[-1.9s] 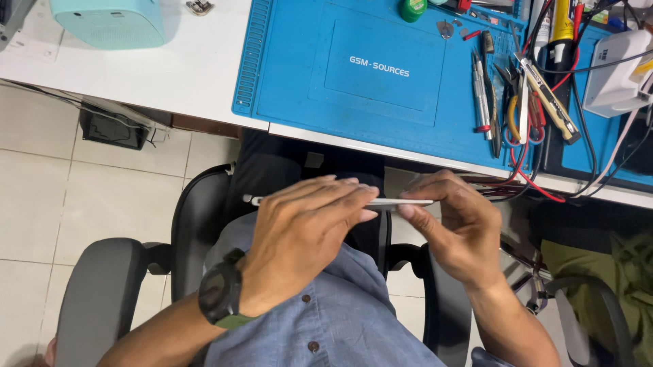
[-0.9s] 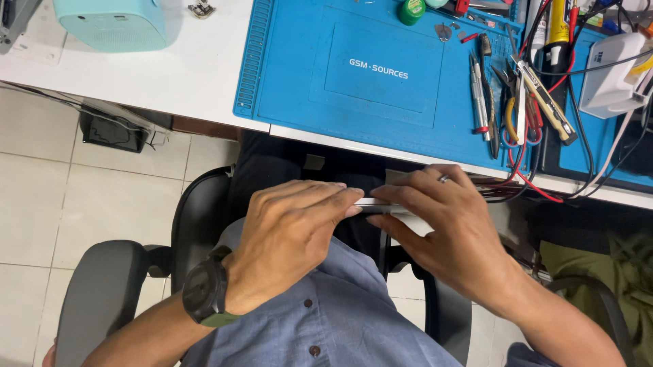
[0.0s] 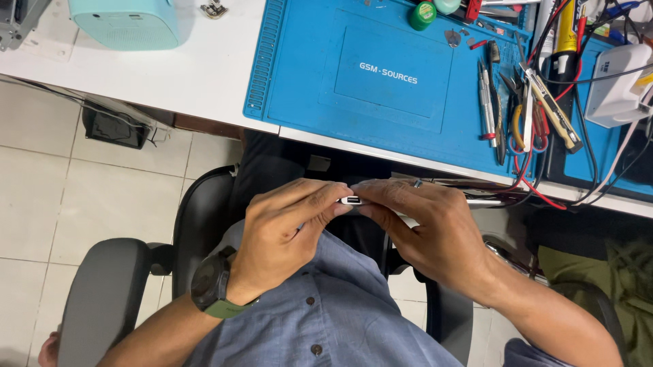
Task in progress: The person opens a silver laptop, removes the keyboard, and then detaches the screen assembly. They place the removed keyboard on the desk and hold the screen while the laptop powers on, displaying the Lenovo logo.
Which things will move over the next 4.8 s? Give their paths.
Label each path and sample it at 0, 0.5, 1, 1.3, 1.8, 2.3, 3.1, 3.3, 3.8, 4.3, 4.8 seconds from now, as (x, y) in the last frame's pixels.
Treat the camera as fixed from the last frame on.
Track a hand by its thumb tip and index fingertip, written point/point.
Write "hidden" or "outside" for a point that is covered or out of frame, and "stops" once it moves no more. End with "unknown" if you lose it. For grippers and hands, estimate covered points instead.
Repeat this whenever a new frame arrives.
silver laptop keyboard base with stickers: (393, 202) (379, 197) (333, 219) (312, 217) (307, 211) (311, 205) (321, 240) (342, 203) (407, 121) (419, 106) (359, 81)
left hand: (344, 209)/(348, 195) (354, 219)/(349, 180) (339, 207)/(351, 179) (307, 188)/(309, 172) (251, 170)/(252, 178) (252, 209)/(242, 202) (252, 271)/(232, 262) (252, 241)/(227, 236) (287, 143)/(288, 146) (277, 131)/(278, 126) (231, 121)/(230, 113)
right hand: (365, 215)/(355, 195) (398, 197)/(395, 176) (396, 203)/(396, 174) (380, 191)/(380, 186) (374, 181)/(384, 191) (366, 219)/(375, 219) (384, 283)/(405, 270) (392, 285)/(431, 242) (460, 215)/(496, 180) (462, 206)/(513, 169) (427, 165)/(469, 120)

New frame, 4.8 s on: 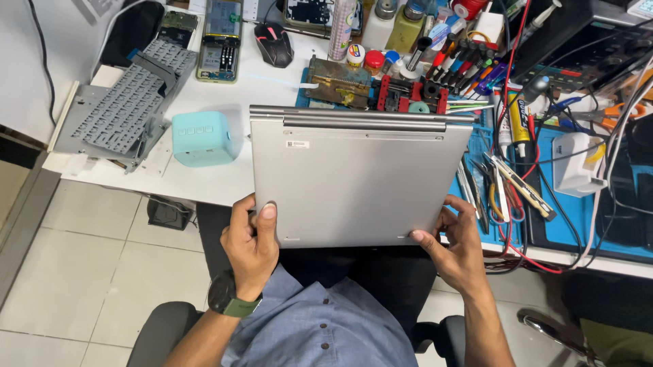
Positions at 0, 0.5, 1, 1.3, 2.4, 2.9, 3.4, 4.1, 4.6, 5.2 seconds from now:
silver laptop keyboard base with stickers: (355, 179) (387, 197) (369, 194) (368, 190) (367, 205) (364, 207) (357, 256) (354, 242) (342, 219) (341, 222)
left hand: (267, 213)/(266, 207) (366, 161)/(377, 142) (353, 171)/(397, 186) (259, 180)/(321, 193) (278, 198)/(298, 197) (280, 199)/(302, 199) (281, 242)/(300, 241) (280, 225)/(283, 230) (276, 208)/(277, 217) (273, 215)/(279, 217)
right hand: (416, 236)/(443, 200) (401, 289)/(384, 285) (495, 197)/(445, 195) (475, 195)/(452, 192) (453, 208)/(461, 182) (449, 207)/(457, 184) (421, 217)/(440, 178) (369, 188)/(381, 185) (347, 132)/(356, 129) (376, 115)/(379, 124)

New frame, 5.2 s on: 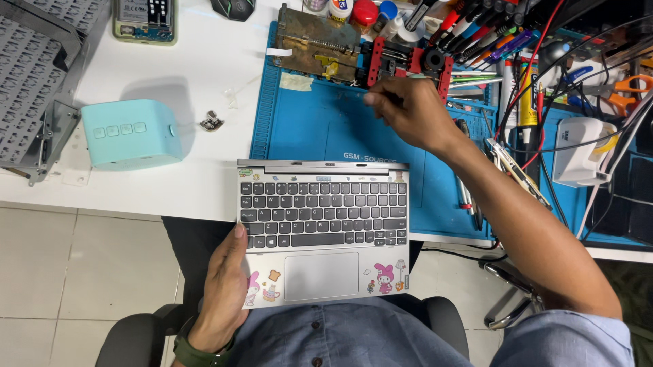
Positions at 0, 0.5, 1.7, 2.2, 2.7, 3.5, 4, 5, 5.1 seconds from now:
silver laptop keyboard base with stickers: (323, 232) (336, 231) (480, 232) (330, 260) (444, 223) (335, 193) (346, 178) (363, 156) (359, 148)
left hand: (240, 234)/(250, 226) (241, 236)/(266, 215) (348, 254)/(337, 198) (261, 273)/(309, 249) (329, 312)/(365, 242) (274, 254)/(250, 202) (272, 235)/(252, 186) (287, 230)/(282, 184) (298, 239)/(290, 184)
right hand: (367, 104)/(371, 113) (434, 264)/(412, 247) (455, 301)/(474, 279) (324, 332)/(308, 323) (425, 290)/(452, 296) (420, 232)/(419, 213) (423, 234)/(425, 217) (421, 219)/(426, 219) (417, 214)/(417, 211)

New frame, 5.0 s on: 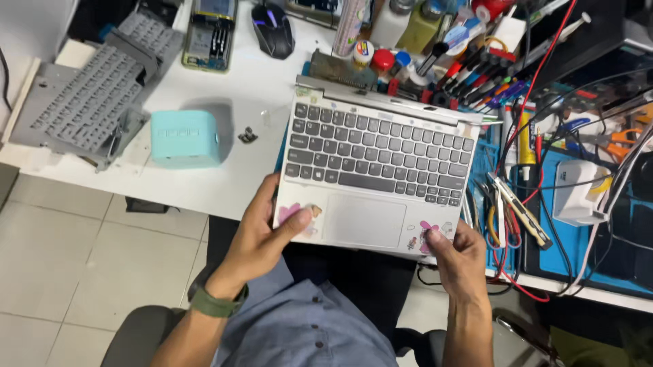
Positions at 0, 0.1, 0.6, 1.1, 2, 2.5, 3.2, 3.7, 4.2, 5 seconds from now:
silver laptop keyboard base with stickers: (375, 168) (373, 161) (383, 168) (390, 167) (391, 171) (395, 183) (386, 188) (374, 171) (369, 179) (341, 173)
left hand: (308, 219)/(307, 183) (317, 225)/(314, 180) (306, 212)/(300, 182) (318, 218)/(308, 189) (312, 225)/(300, 197) (324, 246)/(326, 197) (318, 249)/(309, 196) (312, 233)/(304, 190) (301, 230)/(299, 197) (261, 219)/(270, 187)
right hand: (426, 232)/(430, 232) (421, 228)/(422, 226) (436, 242)/(437, 234) (448, 240)/(451, 228) (450, 242)/(460, 225) (451, 254)/(451, 244) (447, 245)/(454, 238) (456, 248)/(449, 238) (452, 255)/(445, 233) unknown

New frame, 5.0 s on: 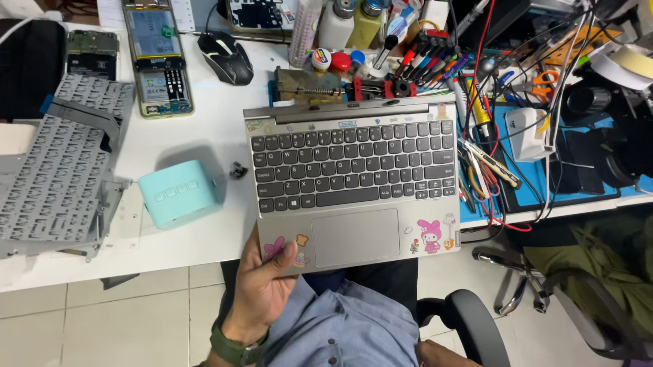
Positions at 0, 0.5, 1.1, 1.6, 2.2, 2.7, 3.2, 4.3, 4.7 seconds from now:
silver laptop keyboard base with stickers: (354, 186) (370, 193) (373, 182) (387, 193) (465, 256) (364, 228) (355, 220) stops
left hand: (295, 251)/(290, 218) (313, 253)/(309, 219) (346, 237)/(334, 204) (354, 238)/(342, 211) (358, 270)/(348, 204) (315, 224)/(296, 210) (314, 201)/(286, 191) (345, 145)/(341, 153) (341, 146)/(336, 149)

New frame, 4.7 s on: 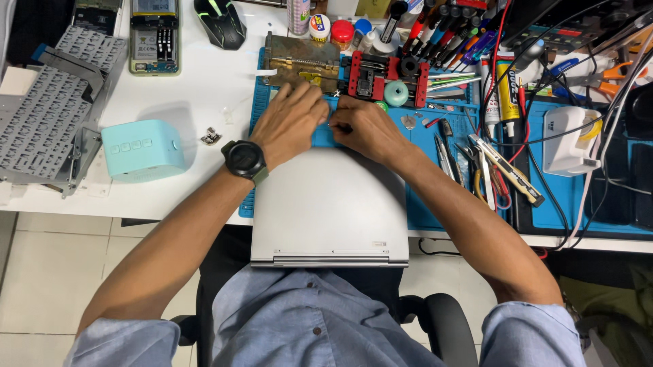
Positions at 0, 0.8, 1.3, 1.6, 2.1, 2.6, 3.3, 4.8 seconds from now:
silver precision screwdriver with red cap: (443, 161) (443, 161) (443, 161) (443, 161) (443, 161) (443, 161) (419, 167) (404, 153)
left hand: (321, 120)/(317, 122) (281, 164)/(281, 165) (280, 178)/(279, 172) (280, 179)/(277, 169) (277, 176)/(281, 166) (283, 164)/(283, 162) (275, 161)/(269, 165) (281, 165)/(284, 169)
right hand: (336, 135)/(336, 134) (355, 136)/(359, 133) (389, 171)/(389, 169) (393, 177)/(389, 173) (423, 188)/(417, 182) (461, 195)/(463, 192) (437, 171)/(435, 170) (408, 152)/(394, 134)

